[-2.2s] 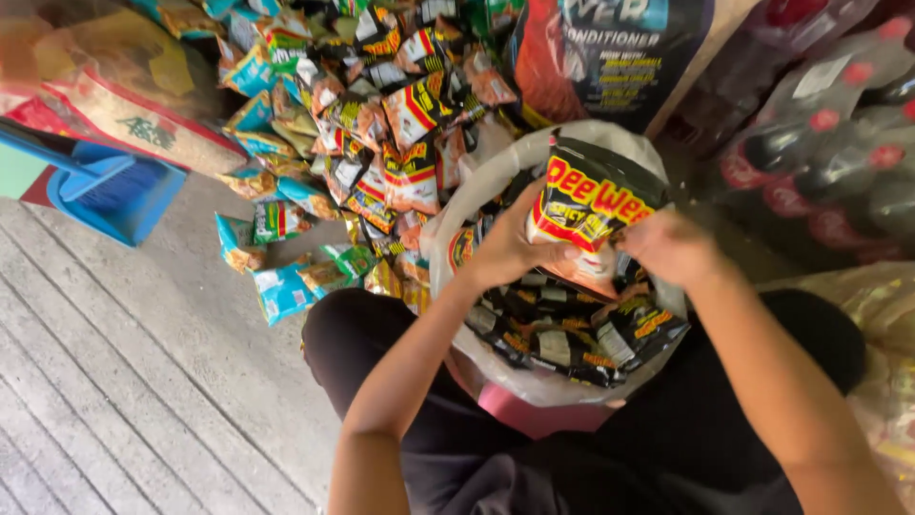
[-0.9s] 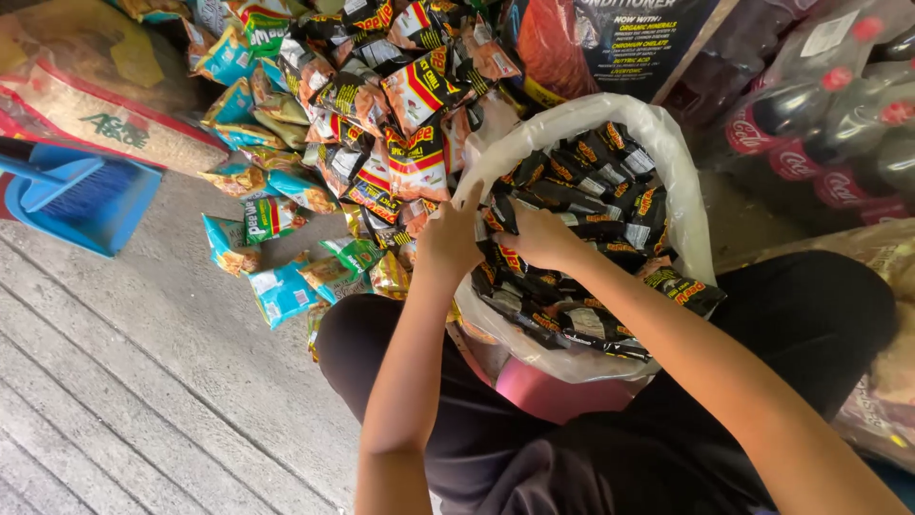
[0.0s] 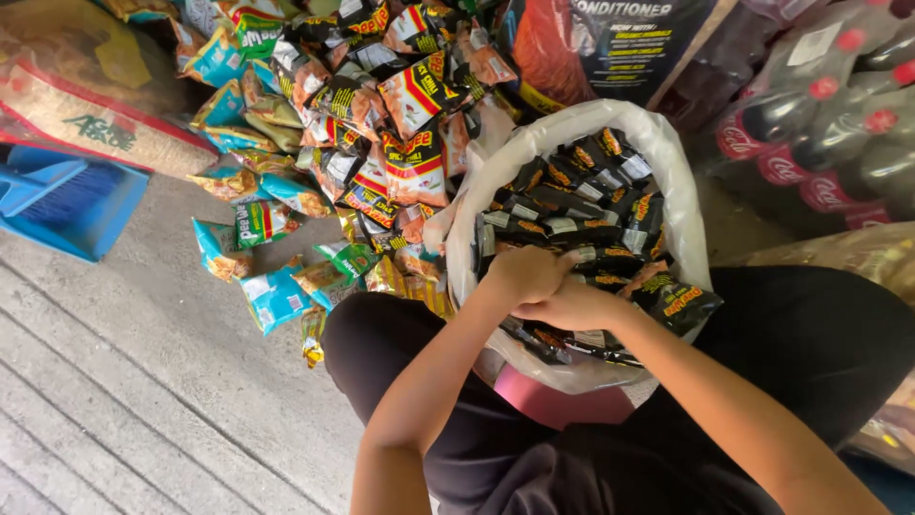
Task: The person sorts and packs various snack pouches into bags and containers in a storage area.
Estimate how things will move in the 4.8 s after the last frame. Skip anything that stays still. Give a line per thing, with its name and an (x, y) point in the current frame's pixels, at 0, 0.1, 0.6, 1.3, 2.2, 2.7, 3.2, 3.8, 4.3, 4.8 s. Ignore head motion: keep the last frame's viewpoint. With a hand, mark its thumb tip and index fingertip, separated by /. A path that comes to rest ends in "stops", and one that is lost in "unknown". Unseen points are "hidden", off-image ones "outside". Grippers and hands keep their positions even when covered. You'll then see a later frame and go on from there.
black PeeWee spicy chili pouch: (419, 94) (419, 94) (392, 69) outside outside (734, 479) (789, 427) (642, 362) (642, 366) (631, 349)
left hand: (570, 264)/(571, 249) (552, 278)/(556, 267) (550, 298)/(544, 264) (564, 282)/(568, 261) (650, 409)/(634, 325) (627, 374)/(621, 306) (658, 368)/(646, 312) (575, 334)/(573, 303) (571, 350)/(569, 310) (581, 334)/(576, 307)
right hand: (519, 312)/(517, 298) (542, 310)/(540, 299) (438, 47)/(447, 37) (500, 5)/outside (778, 368)/(757, 363) (755, 409)/(728, 398) (735, 405)/(765, 334) (662, 380)/(626, 328) (653, 379)/(613, 322) (606, 332)/(591, 308)

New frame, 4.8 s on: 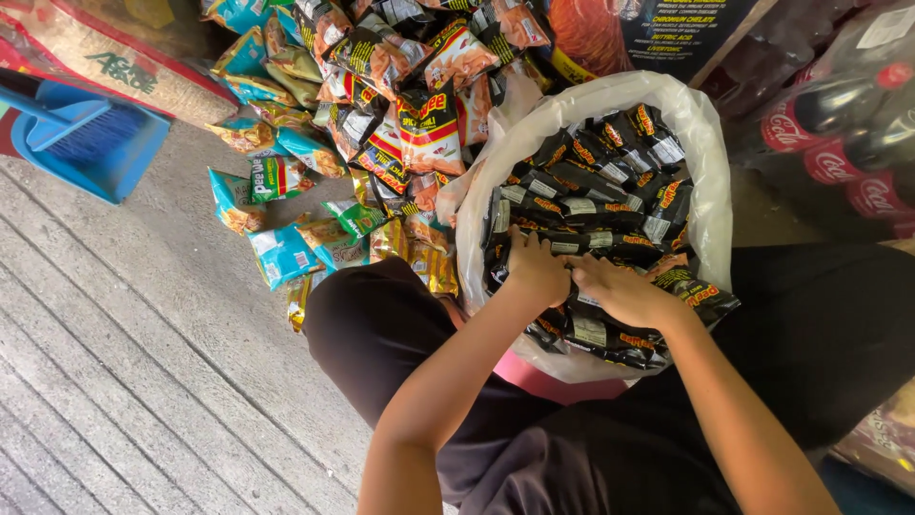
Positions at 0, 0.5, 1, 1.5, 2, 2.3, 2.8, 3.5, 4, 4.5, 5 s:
white translucent plastic bag: (592, 229) (592, 229) (592, 229) (592, 229) (592, 229) (592, 229) (592, 229) (592, 229) (592, 229) (592, 229) (614, 233)
black PeeWee spicy chili pouch: (429, 130) (429, 130) (429, 130) (429, 130) (429, 130) (429, 130) (429, 130) (473, 40) (616, 229) (571, 241) (594, 254)
left hand: (559, 279)/(560, 254) (575, 275)/(556, 249) (590, 272)/(562, 240) (587, 271)/(568, 232) (589, 269)/(568, 233) (588, 267)/(577, 236) (298, 60)/(305, 48) (458, 94)/(422, 35) (608, 217)/(615, 184) (570, 265)/(558, 224) (629, 274)/(607, 238)
right hand: (582, 272)/(574, 254) (579, 277)/(566, 274) (595, 243)/(570, 238) (592, 221)/(571, 217) (597, 221)/(572, 214) (630, 187)/(581, 192) (432, 43)/(435, 45) (477, 92)/(464, 34) (621, 238)/(615, 205) (634, 229)/(664, 192) (645, 232)/(651, 232)

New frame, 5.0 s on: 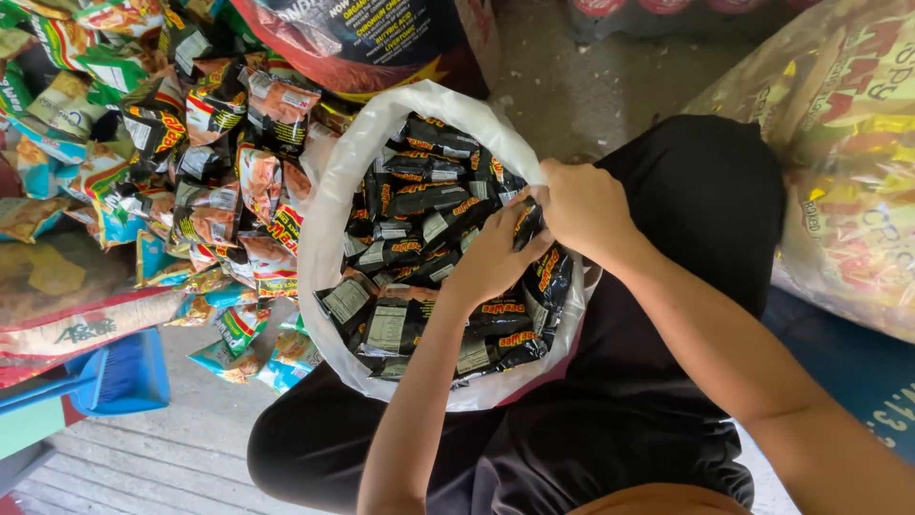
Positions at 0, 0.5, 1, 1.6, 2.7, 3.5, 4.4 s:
white translucent plastic bag: (443, 246) (441, 265) (432, 239) (421, 261) (360, 295) stops
black PeeWee spicy chili pouch: (528, 225) (525, 227) (541, 186) (537, 204) hidden hidden hidden
black PeeWee spicy chili pouch: (260, 177) (260, 177) (260, 177) (260, 177) (260, 177) (186, 113) (429, 328)
left hand: (549, 239)/(523, 208) (533, 211)/(545, 208) (559, 181)/(562, 178) (552, 212)/(553, 192) (199, 186)/(237, 162) (192, 145)/(204, 145) (405, 338)/(413, 283)
right hand: (539, 192)/(549, 186) (538, 201)/(544, 193) (543, 172)/(556, 159) (527, 178)/(544, 174) (282, 105)/(290, 102) (236, 127)/(179, 53) (452, 357)/(402, 297)

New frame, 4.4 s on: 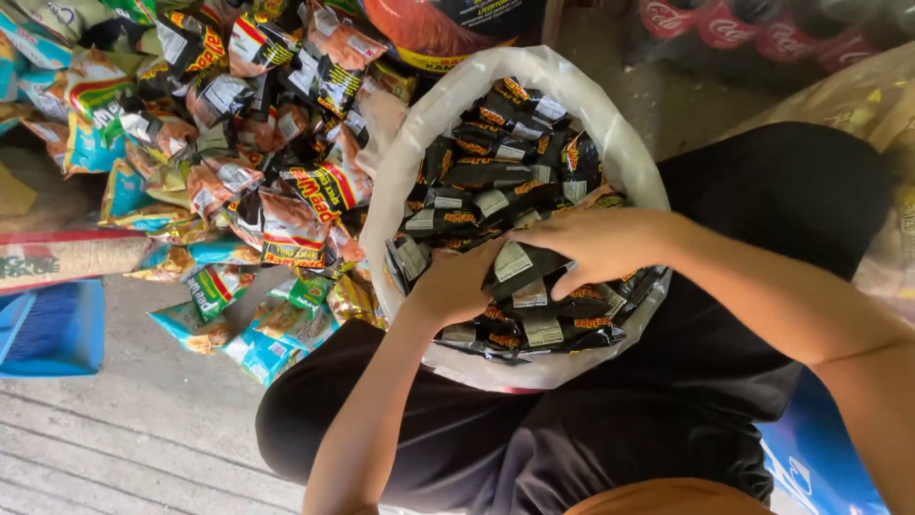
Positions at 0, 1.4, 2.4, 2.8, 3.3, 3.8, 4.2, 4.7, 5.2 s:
white translucent plastic bag: (515, 217) (546, 202) (558, 201) (532, 212) stops
black PeeWee spicy chili pouch: (536, 263) (549, 240) stops
black PeeWee spicy chili pouch: (329, 183) (329, 183) (329, 183) (329, 183) (329, 183) (329, 183) (380, 138) (301, 79) (469, 145)
left hand: (492, 281)/(504, 227) (450, 134)/(422, 103) (418, 114)/(418, 86) (478, 161)/(467, 88) (519, 249)/(473, 224) (237, 109)/(261, 94) (356, 158)/(323, 165) (311, 110)/(285, 85) (397, 152)/(398, 80)
right hand: (563, 290)/(508, 232) (611, 85)/(618, 67) (661, 79)/(673, 41) (604, 120)/(607, 96) (553, 243)/(534, 225) (359, 81)/(337, 76) (374, 121)/(382, 104) (328, 107)/(264, 13) (501, 187)/(495, 113)

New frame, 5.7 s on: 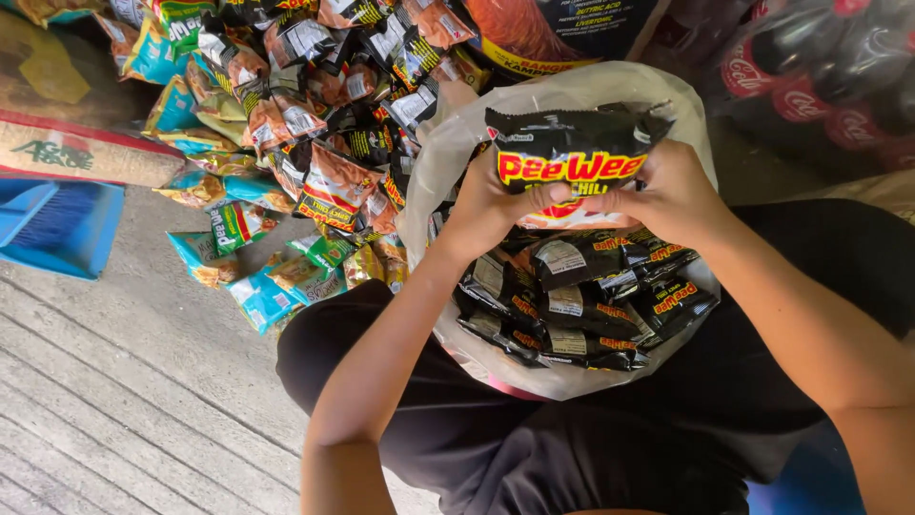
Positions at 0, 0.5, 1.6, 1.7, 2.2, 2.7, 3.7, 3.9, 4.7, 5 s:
black PeeWee spicy chili pouch: (572, 169) (565, 187) (525, 247) (520, 241) (522, 231) (528, 219) hidden hidden hidden hidden
black PeeWee spicy chili pouch: (283, 120) (283, 120) (283, 120) (283, 120) (283, 120) (283, 120) (283, 120) (229, 117) outside (440, 49)
left hand: (563, 186)/(559, 147) (545, 166)/(545, 153) (516, 241)/(504, 245) (522, 246)/(510, 231) (511, 254)/(505, 238) (502, 238)/(487, 235) (152, 123)/(160, 107) (251, 150)/(266, 141) (313, 80)/outside (480, 155)/(452, 50)
right hand: (589, 204)/(589, 159) (580, 200)/(582, 157) (521, 254)/(510, 248) (526, 229)/(513, 211) (537, 217)/(536, 208) (541, 245)/(540, 219) (227, 105)/(231, 104) (219, 99)/(222, 67) outside (474, 65)/(461, 10)

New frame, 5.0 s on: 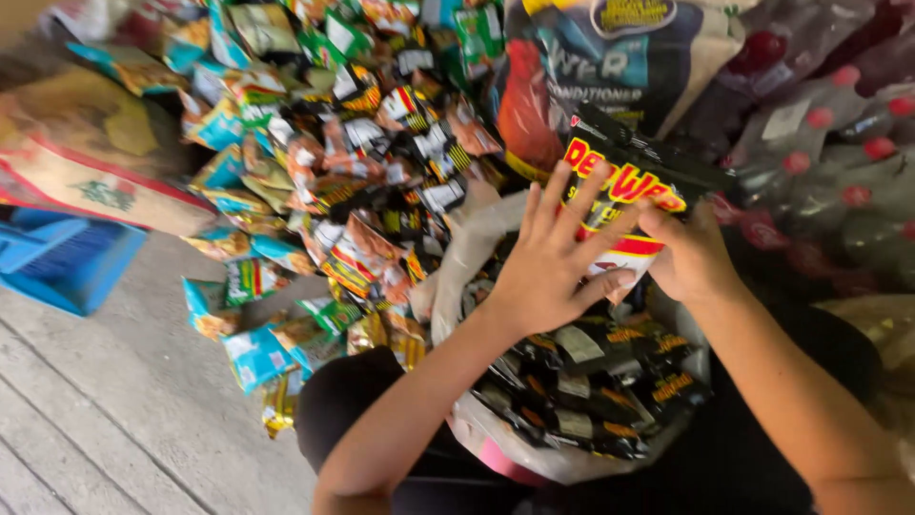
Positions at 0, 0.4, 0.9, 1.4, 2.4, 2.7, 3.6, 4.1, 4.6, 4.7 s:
white translucent plastic bag: (569, 340) (569, 340) (599, 333) (602, 326) (590, 316) (566, 305) stops
black PeeWee spicy chili pouch: (626, 200) (654, 280) (597, 270) (523, 248) (524, 245) (524, 245) hidden hidden hidden hidden
black PeeWee spicy chili pouch: (360, 257) (360, 257) (360, 257) (360, 257) (360, 257) (360, 257) (376, 236) (377, 195) (472, 203) (535, 242)
left hand: (630, 281)/(637, 204) (619, 298)/(632, 217) (496, 264)/(495, 195) (494, 250)/(492, 236) (500, 250)/(492, 218) (540, 264)/(508, 195) (324, 237)/(341, 237) (353, 196)/(367, 195) (435, 205)/(423, 180) (486, 233)/(480, 200)
right hand: (639, 214)/(628, 171) (711, 291)/(652, 248) (605, 267)/(598, 260) (497, 264)/(497, 260) (513, 343)/(502, 302) (527, 311)/(524, 300) (360, 210)/(372, 199) (350, 211)/(359, 212) (505, 235)/(507, 147) (530, 283)/(536, 196)

